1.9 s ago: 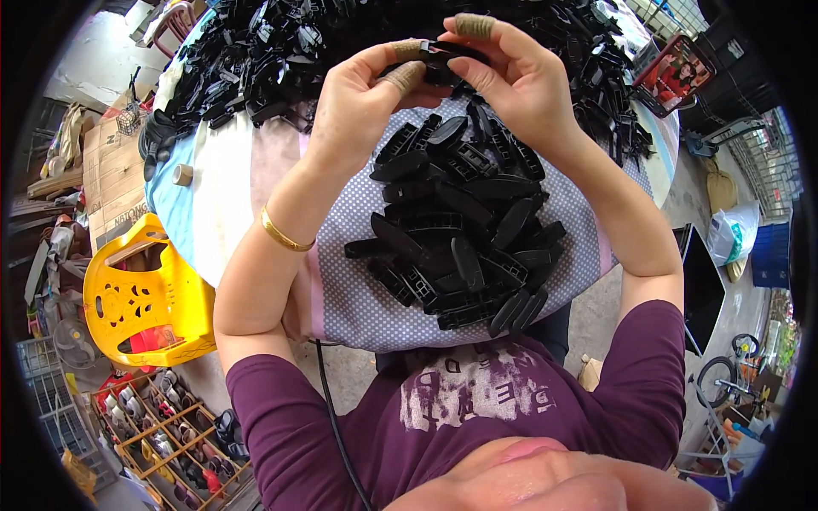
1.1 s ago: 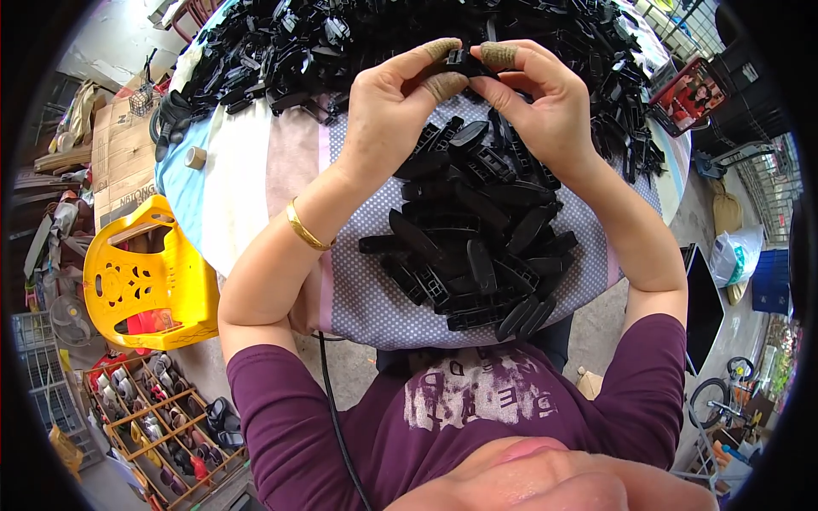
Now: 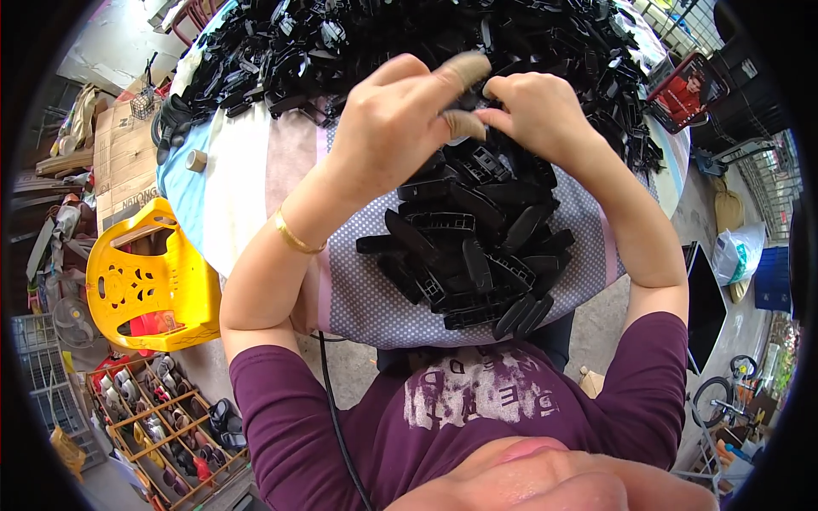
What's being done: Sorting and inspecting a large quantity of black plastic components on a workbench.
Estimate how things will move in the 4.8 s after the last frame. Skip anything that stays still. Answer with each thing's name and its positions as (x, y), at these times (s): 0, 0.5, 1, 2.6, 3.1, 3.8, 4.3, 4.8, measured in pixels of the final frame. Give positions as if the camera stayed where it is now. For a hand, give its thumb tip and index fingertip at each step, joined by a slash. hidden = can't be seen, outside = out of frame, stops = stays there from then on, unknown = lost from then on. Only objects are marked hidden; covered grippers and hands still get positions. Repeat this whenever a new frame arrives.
black oval clip half: hidden hidden hidden hidden hidden (400, 50) (423, 56) (452, 73)
black plastic clip half: hidden hidden hidden hidden hidden hidden (506, 47) (475, 69)
left hand: (472, 133)/(484, 74) (390, 27)/(377, 6) (376, 37)/(372, 15) (465, 77)/(480, 46) (429, 114)/(439, 84) (400, 87)/(377, 68) (414, 49)/(424, 41) (430, 61)/(447, 47)
right hand: (486, 111)/(498, 97) (514, 107)/(486, 99) (497, 88)/(468, 47) (470, 114)/(466, 95) (538, 121)/(537, 104) (544, 46)/(539, 10) (516, 42)/(499, 26) (486, 64)/(462, 51)

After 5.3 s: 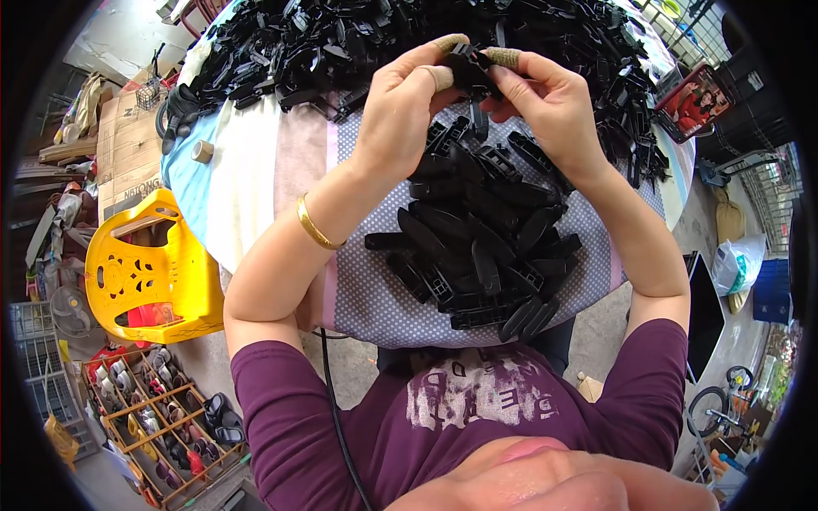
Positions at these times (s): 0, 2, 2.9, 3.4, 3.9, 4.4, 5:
black plastic clip: hidden (424, 62) (478, 72) (483, 87) hidden hidden hidden
left hand: (453, 58)/(466, 41) (422, 47)/(437, 47) (466, 85)/(460, 47) (467, 84)/(477, 56) (493, 187)/(512, 140) (430, 87)/(435, 62) (473, 83)/(481, 60)
right hand: (494, 73)/(479, 57) (520, 112)/(515, 92) (491, 101)/(496, 81) (470, 123)/(472, 96) (543, 65)/(536, 49) (518, 102)/(520, 91) (522, 53)/(520, 30)

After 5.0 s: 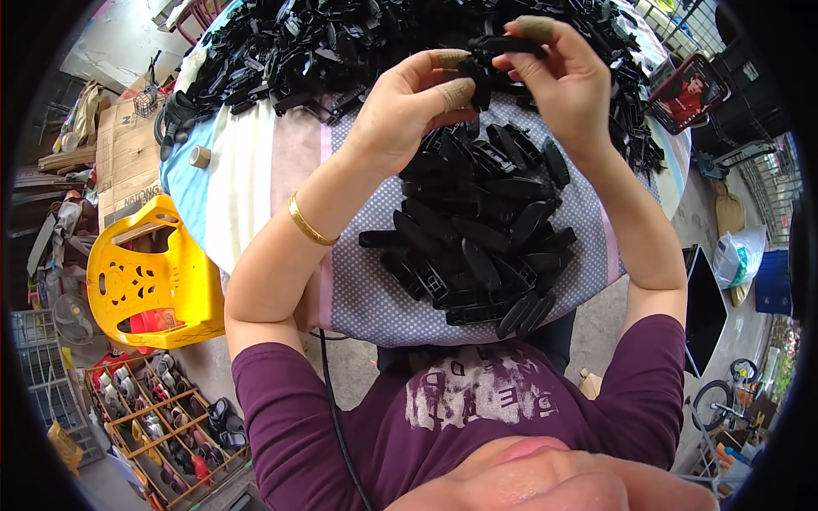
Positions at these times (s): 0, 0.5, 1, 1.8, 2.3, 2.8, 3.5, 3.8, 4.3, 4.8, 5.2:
black oval clip half: (477, 83) (457, 65) (469, 80) hidden hidden hidden hidden hidden hidden hidden hidden
black plastic clip half: (509, 47) (471, 71) hidden hidden hidden hidden hidden hidden hidden hidden hidden
black plastic clip: hidden hidden hidden hidden (439, 97) (436, 69) (454, 66) (466, 80) hidden hidden hidden
left hand: (462, 81)/(470, 59) (451, 74)/(449, 48) (456, 78)/(466, 53) (435, 105)/(444, 80) (420, 104)/(434, 78) (433, 61)/(444, 54) (450, 72)/(448, 45) (450, 76)/(462, 52) (492, 190)/(508, 144) (406, 98)/(401, 74) (383, 94)/(388, 75)
right hand: (510, 50)/(507, 27) (480, 90)/(478, 69) (464, 109)/(463, 82) (455, 107)/(451, 95) (516, 25)/(525, 6) (464, 87)/(453, 55) (463, 87)/(464, 59) (456, 112)/(452, 94) (478, 81)/(470, 58) (499, 78)/(484, 50) (515, 61)/(503, 49)

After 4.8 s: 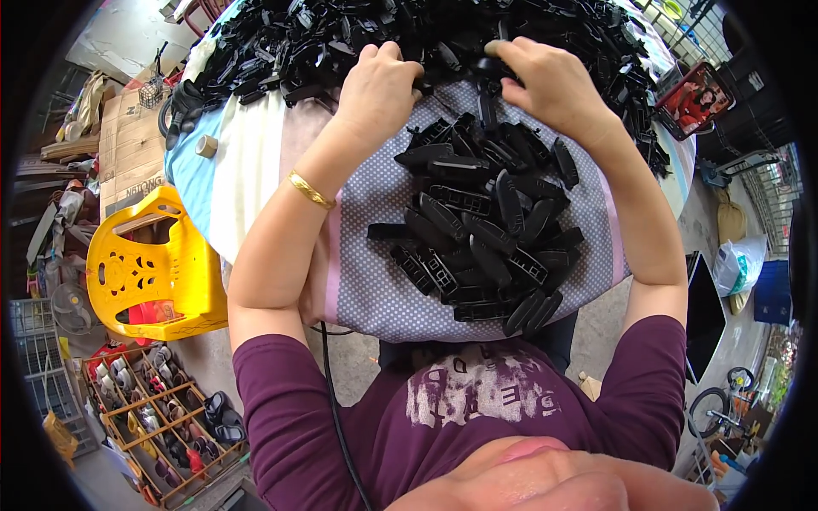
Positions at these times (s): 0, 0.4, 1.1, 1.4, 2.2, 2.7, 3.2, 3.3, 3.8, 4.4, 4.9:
black plastic clip: hidden (416, 94) (454, 71) (467, 65) (479, 75) hidden hidden hidden hidden hidden hidden
black plastic clip: hidden hidden hidden hidden hidden hidden hidden (420, 84) (452, 71) (471, 65) (436, 108)
left hand: (416, 94)/(412, 71) (393, 89)/(398, 71) (429, 74)/(458, 40) (463, 79)/(469, 47) (461, 69)/(471, 44) (484, 204)/(518, 174) (380, 93)/(362, 83) (401, 86)/(395, 78) (433, 70)/(447, 54) (456, 60)/(470, 40) (428, 93)/(442, 74)
right hand: (509, 77)/(495, 49) (526, 61)/(514, 49) (480, 80)/(463, 61) (493, 63)/(475, 56) (466, 102)/(466, 85) (442, 105)/(418, 92) (462, 86)/(440, 64) (472, 78)/(451, 62) (480, 73)/(461, 58) (470, 87)/(475, 73) (567, 108)/(514, 86)

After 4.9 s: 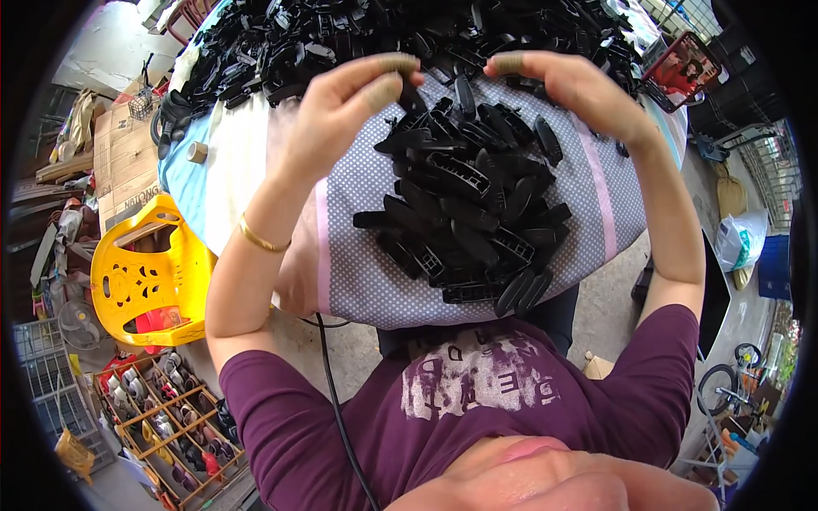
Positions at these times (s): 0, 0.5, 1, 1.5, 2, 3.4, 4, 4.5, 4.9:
bunch of assembled black clips: (469, 208) (507, 256) hidden hidden hidden hidden hidden hidden hidden
large heap of black plastic parts: (417, 28) (417, 28) (417, 28) (417, 28) (417, 28) (408, 39) (448, 48) (446, 50) (451, 56)
left hand: (400, 81)/(414, 61) (504, 285)/(508, 206) (531, 351)/(555, 303) (501, 190)/(493, 143) (550, 403)/(589, 337) (266, 15)/(288, 25) outside (419, 178)/(421, 96) (452, 90)/(454, 49)
right hand: (540, 83)/(490, 67) (534, 300)/(516, 203) (610, 334)/(585, 318) (499, 216)/(498, 153) (558, 336)/(562, 321) (541, 253)/(552, 246) (519, 90)/(535, 47) (533, 104)/(521, 68) (511, 53)/(494, 35)

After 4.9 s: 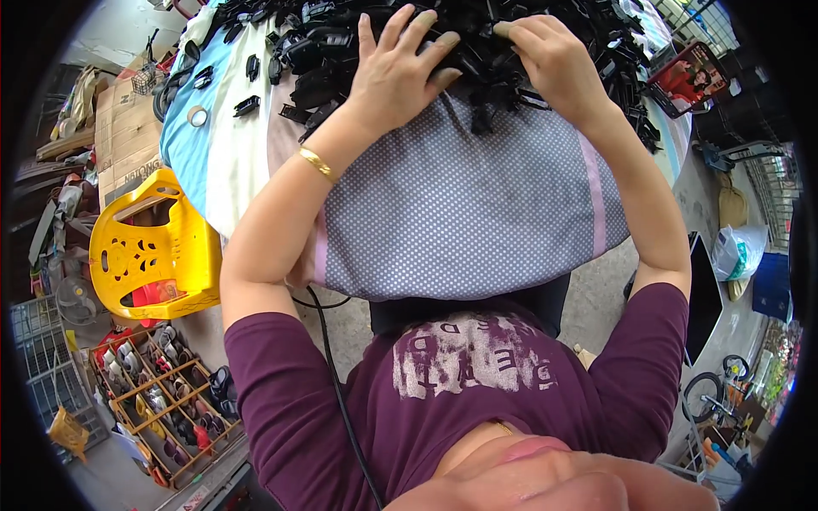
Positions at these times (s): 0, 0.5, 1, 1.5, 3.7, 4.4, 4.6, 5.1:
black plastic clip: hidden hidden hidden (471, 72) (502, 190) stops
black plastic clip: hidden hidden hidden hidden (466, 90) (462, 81) (470, 87) (460, 148)
left hand: (454, 80)/(459, 41) (430, 67)/(441, 41) (444, 102)/(443, 76) (459, 85)/(453, 58) (449, 83)/(456, 76) (463, 92)/(464, 65) (454, 80)/(460, 53) (473, 144)/(484, 114)
right hand: (515, 48)/(499, 30) (526, 53)/(511, 25) (490, 95)/(486, 85) (483, 90)/(474, 49) (489, 82)/(495, 67) (469, 104)/(482, 73) (460, 108)/(473, 80) (510, 109)/(498, 78)

